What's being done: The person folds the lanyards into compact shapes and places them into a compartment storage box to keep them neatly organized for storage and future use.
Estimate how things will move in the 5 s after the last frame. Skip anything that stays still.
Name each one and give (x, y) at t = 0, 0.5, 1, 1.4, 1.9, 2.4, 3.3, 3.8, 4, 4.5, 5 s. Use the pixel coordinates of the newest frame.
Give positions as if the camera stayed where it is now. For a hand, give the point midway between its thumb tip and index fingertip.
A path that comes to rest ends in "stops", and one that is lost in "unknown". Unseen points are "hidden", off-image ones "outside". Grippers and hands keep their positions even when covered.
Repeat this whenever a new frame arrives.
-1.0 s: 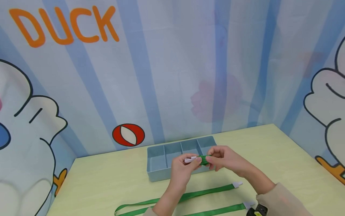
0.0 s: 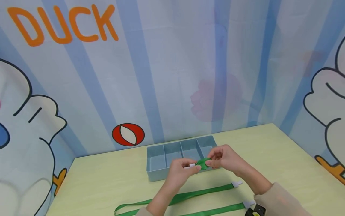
green lanyard with white clip: (203, 164) (201, 163) (200, 162) (196, 160) (185, 157) (177, 156) (162, 149) (158, 150) (160, 154) (161, 157) (162, 157)
left hand: (198, 160) (196, 160) (196, 159) (190, 157) (181, 153) (173, 153) (160, 148) (157, 149) (159, 151) (158, 156) (161, 155)
right hand: (203, 158) (201, 157) (203, 153) (210, 143) (214, 141) stops

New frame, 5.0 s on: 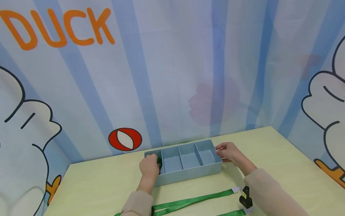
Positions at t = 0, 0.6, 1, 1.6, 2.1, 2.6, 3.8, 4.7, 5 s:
green lanyard with white clip: (181, 203) (181, 203) (181, 203) (181, 203) (189, 202) (196, 200) (194, 195) (187, 198) (187, 198)
left hand: (159, 160) (161, 158) (160, 156) (183, 188) (188, 194) (193, 196) (183, 192) (160, 197) (154, 200)
right hand: (212, 147) (212, 148) (212, 146) (207, 165) (206, 187) (203, 191) (215, 186) (225, 186) (227, 183)

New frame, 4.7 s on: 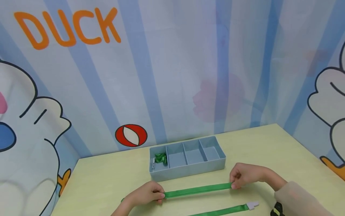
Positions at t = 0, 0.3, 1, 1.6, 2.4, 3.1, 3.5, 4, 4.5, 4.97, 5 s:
green lanyard with white clip: (191, 191) (191, 191) (193, 188) (194, 183) (194, 178) (195, 180) (197, 182) (199, 178) (202, 174) stops
left hand: (165, 191) (159, 194) (150, 192) (146, 189) (144, 184) (141, 186) (143, 186) (144, 186) (145, 182) (151, 173) (152, 173)
right hand: (228, 181) (230, 178) (241, 172) (245, 165) (247, 161) (248, 162) (250, 162) (251, 156) (253, 149) (250, 144) (249, 144)

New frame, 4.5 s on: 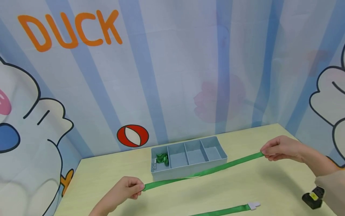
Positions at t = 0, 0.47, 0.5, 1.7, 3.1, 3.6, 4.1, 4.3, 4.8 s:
green lanyard with white clip: (203, 173) (205, 175) (205, 175) (208, 186) (213, 188) (218, 195) (210, 193) (213, 191) (211, 166)
left hand: (147, 182) (153, 173) (153, 173) (191, 160) (201, 160) (205, 166) (200, 163) (200, 162) (191, 160)
right hand: (254, 149) (251, 144) (250, 144) (216, 147) (196, 154) (196, 156) (201, 164) (202, 169) (217, 160)

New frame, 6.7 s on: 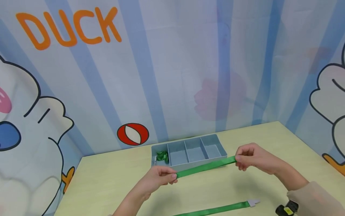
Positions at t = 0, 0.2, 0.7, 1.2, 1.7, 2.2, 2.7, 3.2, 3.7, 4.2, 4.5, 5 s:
green lanyard with white clip: (205, 167) (205, 167) (206, 170) (207, 171) (209, 171) (211, 174) (211, 176) (209, 178) (205, 174) (202, 175) (202, 173) (207, 169)
left hand: (177, 170) (177, 170) (178, 172) (181, 173) (184, 171) (190, 171) (196, 170) (201, 170) (202, 170) (200, 167) (201, 168) (198, 166)
right hand: (232, 157) (231, 156) (229, 156) (229, 158) (229, 156) (227, 157) (219, 161) (210, 166) (202, 169) (201, 167) (199, 169) (202, 164)

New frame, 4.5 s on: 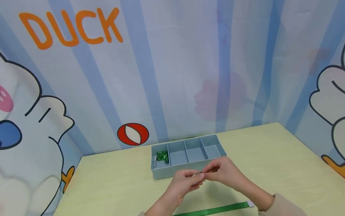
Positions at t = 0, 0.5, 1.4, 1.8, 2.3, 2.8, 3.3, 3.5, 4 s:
green lanyard with white clip: (202, 173) (207, 170) (212, 170) (211, 174) (207, 173) (212, 175) (216, 174) (216, 169) (211, 168)
left hand: (201, 168) (198, 167) (203, 175) (197, 173) (195, 171) (202, 172) (212, 170) (210, 167) (208, 165)
right hand: (199, 170) (202, 164) (213, 155) (219, 169) (215, 163) (218, 165) (223, 163) (220, 163) (207, 165)

